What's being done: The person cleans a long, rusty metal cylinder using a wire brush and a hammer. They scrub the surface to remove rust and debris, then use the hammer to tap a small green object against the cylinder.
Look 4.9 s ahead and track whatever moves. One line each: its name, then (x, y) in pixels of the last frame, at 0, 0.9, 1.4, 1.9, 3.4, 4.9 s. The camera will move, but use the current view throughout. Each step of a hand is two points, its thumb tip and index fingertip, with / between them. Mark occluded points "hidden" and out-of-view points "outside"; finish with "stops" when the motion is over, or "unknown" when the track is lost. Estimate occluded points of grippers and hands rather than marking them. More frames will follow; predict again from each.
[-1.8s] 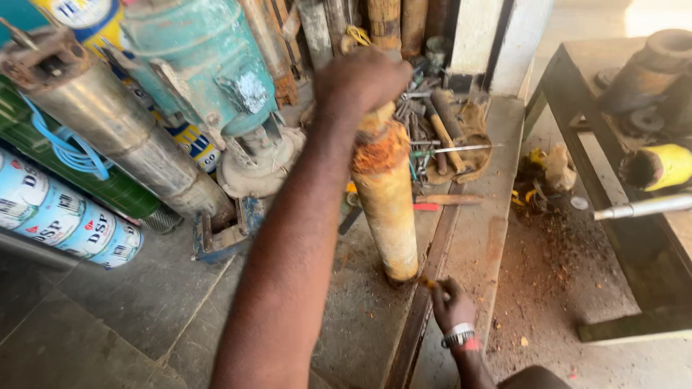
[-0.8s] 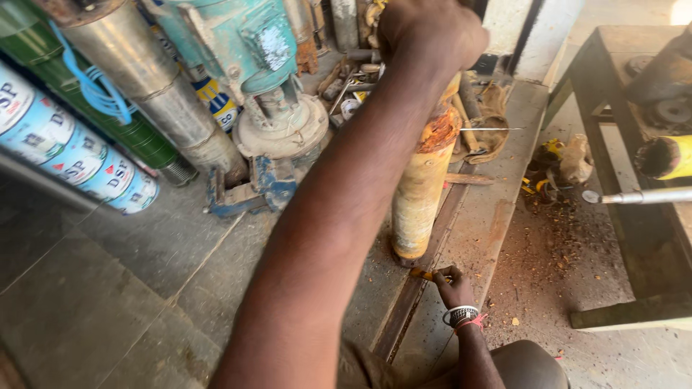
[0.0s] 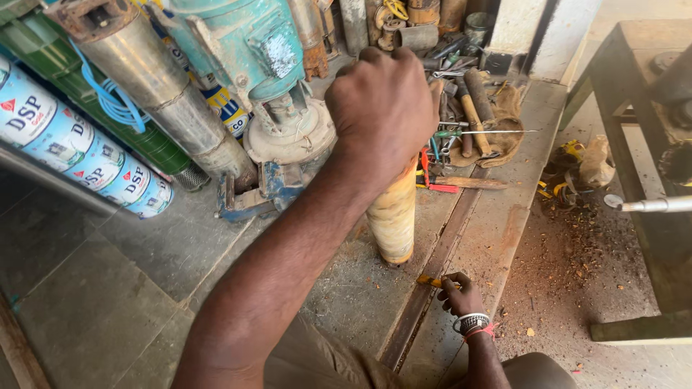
long rusty yellowish metal cylinder: (394, 205) (340, 188) (324, 189) (317, 186) (322, 188) (327, 181)
small yellow-handled wire brush: (436, 282) (433, 287) (423, 269) (421, 269) (414, 265) (418, 264)
left hand: (434, 91)/(384, 80) (321, 84)/(299, 87) (280, 93)/(261, 92) (273, 87)/(255, 89) (272, 100)/(262, 101) (286, 86)/(276, 85)
right hand: (444, 281)/(444, 281) (441, 278)/(439, 282) (429, 268)/(425, 266) (428, 264)/(424, 264) (422, 269)/(423, 272) (423, 270)/(429, 268)

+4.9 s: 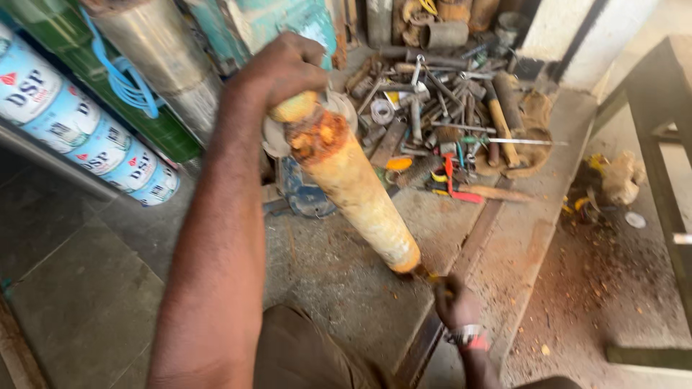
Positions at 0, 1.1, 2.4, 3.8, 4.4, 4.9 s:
long rusty yellowish metal cylinder: (353, 192) (339, 202) (340, 196) (345, 202) (343, 198) (337, 199)
small yellow-handled wire brush: (435, 279) (402, 313) (429, 288) (444, 286) (447, 281) (445, 279)
left hand: (315, 89)/(305, 87) (287, 112)/(269, 103) (295, 107)/(282, 100) (301, 101)/(287, 96) (298, 100)/(283, 95) (284, 104)/(267, 96)
right hand: (440, 285)/(446, 283) (396, 315)/(401, 315) (431, 286)/(436, 281) (447, 283)/(442, 284) (453, 281)/(450, 281) (447, 275)/(444, 275)

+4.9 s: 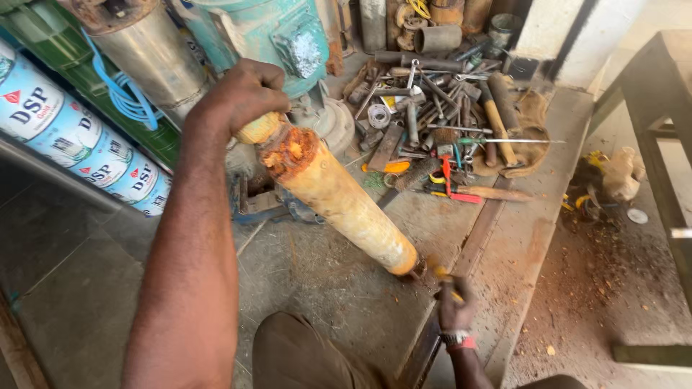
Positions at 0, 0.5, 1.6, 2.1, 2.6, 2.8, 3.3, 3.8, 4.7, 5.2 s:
long rusty yellowish metal cylinder: (335, 201) (351, 206) (432, 204) (412, 222) (423, 210) (419, 198) (470, 206) (442, 190) (391, 194) (387, 193)
small yellow-handled wire brush: (444, 278) (445, 284) (467, 307) (466, 305) (464, 309) (464, 308) (464, 309) (462, 309) (456, 270) (453, 267)
left hand: (280, 109)/(263, 102) (315, 108)/(298, 107) (512, 23)/(422, 16) (467, 100)/(412, 98) (471, 80)/(436, 83) (453, 43)/(409, 67) (575, 84)/(531, 86) (493, 67)/(471, 62) (370, 88)/(366, 104) (363, 86)/(363, 94)
right hand: (446, 274)/(443, 274) (446, 284)/(446, 282) (475, 298)/(473, 307) (473, 298)/(471, 308) (471, 299)/(470, 308) (470, 300)/(469, 307) (470, 299)/(469, 308) (470, 300)/(467, 310) (459, 272)/(457, 265) (459, 273)/(459, 267)

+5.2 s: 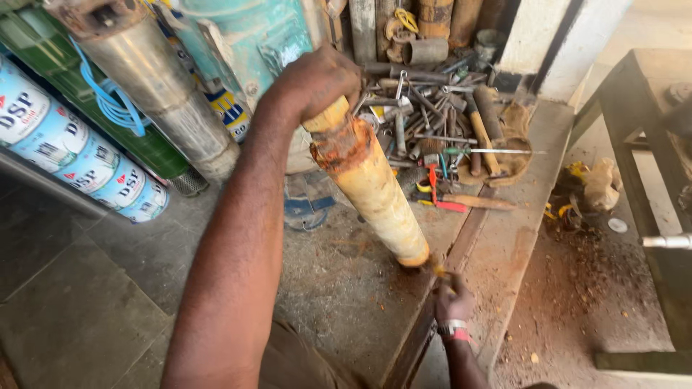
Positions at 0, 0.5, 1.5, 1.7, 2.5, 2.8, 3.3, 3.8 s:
left hand: (353, 91)/(353, 98) (362, 91)/(355, 103) (362, 82)/(356, 80) (351, 88)/(353, 95) (350, 93)/(346, 98) (338, 87)/(339, 101) (342, 92)/(342, 101) (345, 84)/(347, 102)

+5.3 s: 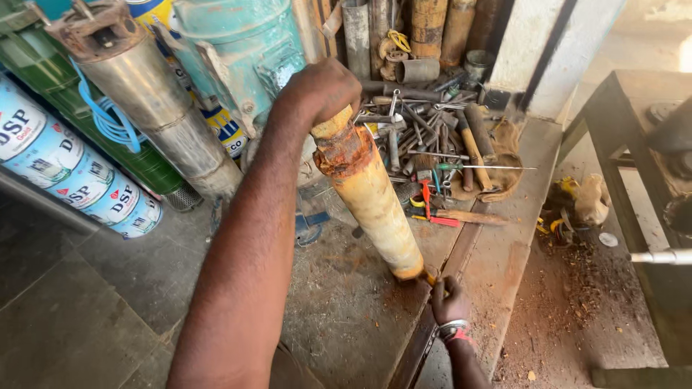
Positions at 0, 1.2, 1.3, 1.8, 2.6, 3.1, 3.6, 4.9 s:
long rusty yellowish metal cylinder: (373, 205) (379, 210) (378, 204) (381, 210) (380, 212) (381, 215) (382, 213) (387, 211)
small yellow-handled wire brush: (432, 281) (442, 284) (430, 284) (430, 292) (440, 291) (439, 296) (439, 302) (440, 338)
left hand: (359, 102)/(354, 116) (366, 106)/(360, 112) (370, 107)/(359, 109) (371, 105)/(366, 116) (379, 103)/(366, 88) (378, 101)/(369, 118) (377, 101)/(367, 114) (394, 117)/(392, 120)
right hand: (440, 282)/(441, 290) (450, 288)/(450, 287) (435, 287)/(435, 287) (437, 295)/(440, 294) (440, 290)/(443, 294) (444, 294)/(455, 292) (441, 304)/(446, 300) (438, 323)/(445, 335)

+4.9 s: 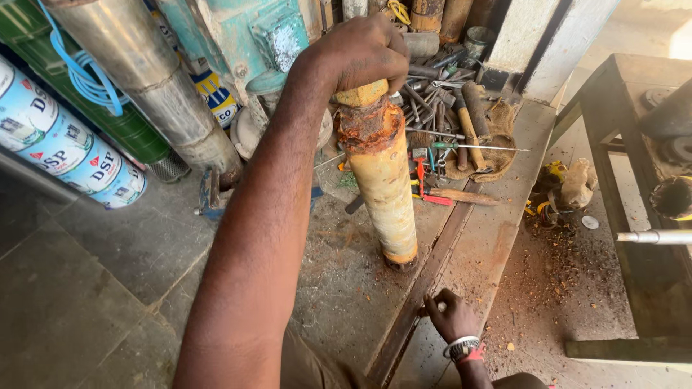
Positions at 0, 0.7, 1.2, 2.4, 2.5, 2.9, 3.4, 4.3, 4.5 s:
long rusty yellowish metal cylinder: (385, 186) (427, 191) (457, 195) (354, 181) (344, 184) (320, 183) (324, 188) (329, 185) (333, 185)
small yellow-handled wire brush: (428, 310) (451, 307) (443, 308) (439, 313) (436, 313) (421, 253) (422, 262) (415, 255) (419, 255)
left hand: (396, 85)/(394, 88) (579, 75)/(547, 86) (518, 54)/(482, 51) (321, 47)/(306, 57) (305, 56)/(282, 55) (259, 76)/(242, 76) (279, 87)/(279, 82) (280, 75)/(262, 69) (294, 72)/(268, 56)
right hand: (427, 296)/(433, 307) (463, 294)/(468, 294) (456, 295)/(458, 297) (436, 298)/(438, 306) (441, 294)/(438, 304) (427, 253)/(425, 259) (429, 264)/(424, 266) (415, 261)/(415, 260) (420, 257)/(419, 261)

